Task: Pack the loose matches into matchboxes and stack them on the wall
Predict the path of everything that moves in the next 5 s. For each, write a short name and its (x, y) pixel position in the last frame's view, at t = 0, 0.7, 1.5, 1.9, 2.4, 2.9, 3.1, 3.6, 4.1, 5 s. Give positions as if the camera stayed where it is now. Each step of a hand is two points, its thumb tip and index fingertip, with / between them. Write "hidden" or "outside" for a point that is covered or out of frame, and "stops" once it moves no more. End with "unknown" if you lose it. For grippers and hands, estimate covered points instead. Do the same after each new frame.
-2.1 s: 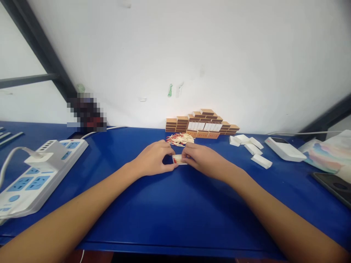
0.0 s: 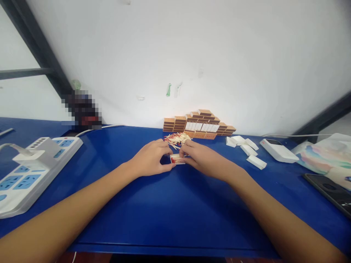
white matchbox tray filled with matches: (178, 159) (175, 156) (178, 161) (174, 152) (175, 156) (177, 159) (174, 155) (177, 159) (178, 161) (175, 154)
red-tipped match: hidden (187, 155) (179, 157) hidden hidden hidden hidden hidden hidden hidden
red-tipped match: hidden hidden hidden (189, 150) (193, 147) (176, 156) hidden hidden hidden hidden
left hand: (175, 165)/(172, 160) (172, 162)/(171, 155) (175, 165)/(174, 158) (172, 159)/(170, 152) (172, 161)/(171, 155) (175, 164)/(173, 158) (173, 160)/(171, 156) (174, 164)/(174, 157) (174, 166)/(174, 159) (172, 159)/(170, 153)
right hand: (182, 159)/(182, 160) (193, 152)/(192, 152) (185, 154)/(185, 156) (195, 150)/(196, 149) (199, 145)/(200, 149) (182, 157)/(181, 159) (183, 153)/(182, 152) (189, 151)/(190, 149) (191, 150)/(192, 152) (188, 148)/(189, 149)

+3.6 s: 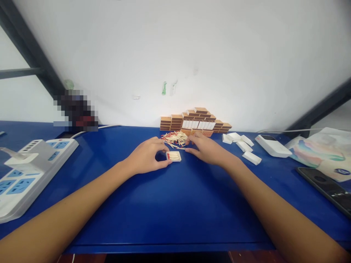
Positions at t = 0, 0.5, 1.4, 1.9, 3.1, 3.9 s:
red-tipped match: (180, 148) (182, 149) (182, 149) (175, 154) hidden hidden
right hand: (186, 149)/(187, 146) (188, 147)/(189, 149) (185, 145)/(186, 147) (183, 149)/(183, 152) (180, 152)/(182, 155) (176, 152)/(179, 155)

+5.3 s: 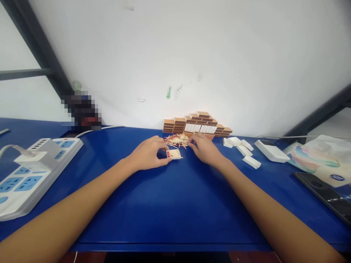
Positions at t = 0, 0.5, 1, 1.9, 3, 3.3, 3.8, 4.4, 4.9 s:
white matchbox tray filled with matches: (174, 154) (173, 155) (174, 157) (175, 157) (172, 153) (177, 157) (176, 159) (181, 161) (174, 155)
red-tipped match: (186, 145) (187, 146) (175, 154) hidden hidden hidden hidden hidden hidden
red-tipped match: hidden hidden hidden hidden (186, 147) (176, 152) (176, 157) hidden hidden
left hand: (172, 160)/(170, 154) (171, 159)/(168, 155) (173, 161)/(170, 156) (173, 162)/(171, 157) (171, 159)/(168, 154) (174, 163)/(173, 157) (175, 164)/(172, 159) (178, 166)/(177, 160) (173, 160)/(171, 155)
right hand: (189, 144)/(189, 145) (194, 144)/(194, 146) (181, 154)/(182, 156) (185, 153)/(189, 155) (190, 145)/(192, 147) (181, 152)/(183, 155) (178, 157)/(179, 158) (188, 145)/(189, 147) (190, 147)/(192, 150)

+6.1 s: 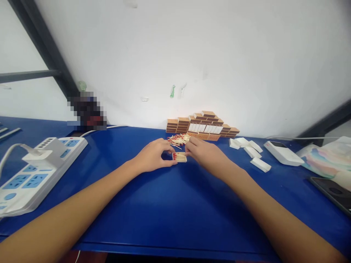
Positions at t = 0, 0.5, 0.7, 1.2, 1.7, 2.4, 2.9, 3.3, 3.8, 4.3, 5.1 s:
white matchbox tray filled with matches: (180, 157) (178, 156) (180, 158) (180, 161) (179, 161) (180, 154) (182, 159) (181, 158) (180, 149) (183, 148) hidden
brown matchbox sleeve: (226, 126) (226, 126) (226, 126) (226, 126) (226, 126) hidden hidden (227, 122) (193, 144) (194, 145) (184, 153)
left hand: (177, 163)/(175, 156) (176, 161)/(174, 156) (179, 166)/(176, 161) (178, 166)/(174, 161) (178, 165)/(175, 160) (176, 161)/(173, 154) (180, 166)/(177, 160) (179, 163)/(175, 158) (177, 154)/(175, 146) (180, 154)/(177, 144) (181, 161)/(180, 151)
right hand: (186, 153)/(188, 154) (185, 154)/(184, 158) (184, 158)/(183, 159) (184, 158)/(182, 162) (185, 157)/(181, 159) (220, 130)/(219, 131) (233, 123)/(234, 126) (228, 117)/(232, 123) (196, 138)/(198, 146) (196, 141)/(195, 138) (216, 178)/(195, 149)

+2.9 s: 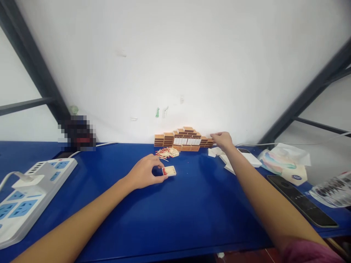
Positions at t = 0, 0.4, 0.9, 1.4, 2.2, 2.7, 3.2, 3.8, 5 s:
white matchbox tray filled with matches: (169, 171) (169, 170) (168, 162) (169, 161) hidden hidden hidden hidden hidden
brown matchbox sleeve: hidden (205, 136) (177, 158) (178, 159) (170, 167) (166, 165) (167, 161) (156, 132) (160, 134)
left hand: (168, 178)/(165, 173) (167, 175)/(163, 171) (165, 167)/(164, 160) (167, 167)/(165, 158) (169, 173)/(167, 164) (168, 172)/(165, 162) (166, 168)/(163, 157) (154, 135)/(153, 130) (146, 154)/(146, 149)
right hand: (210, 136)/(212, 138) (205, 131)/(210, 136) (179, 153)/(182, 159) (179, 155)/(179, 152) (191, 185)/(177, 163) unknown

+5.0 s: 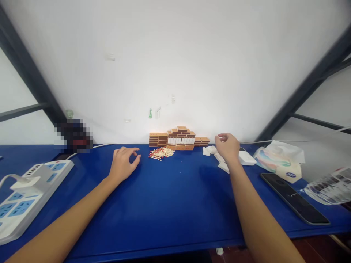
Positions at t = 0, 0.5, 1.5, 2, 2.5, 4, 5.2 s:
white matchbox tray: (212, 149) (211, 151) (156, 181) (156, 181) (157, 182) (157, 175) (156, 172)
small bunch of red-tipped matches: hidden hidden hidden (161, 153) (160, 154) (159, 175) hidden
left hand: (139, 155)/(139, 151) (142, 158)/(143, 152) (156, 183)/(157, 170) (154, 186)/(157, 175) (156, 186)/(156, 178) (157, 180)/(154, 174) (155, 177)/(151, 173)
right hand: (216, 137)/(216, 137) (208, 149)/(212, 152) (162, 181)/(162, 185) (160, 155)/(164, 154) (161, 152)/(162, 153) (162, 175)/(162, 178) (158, 158)/(159, 160)

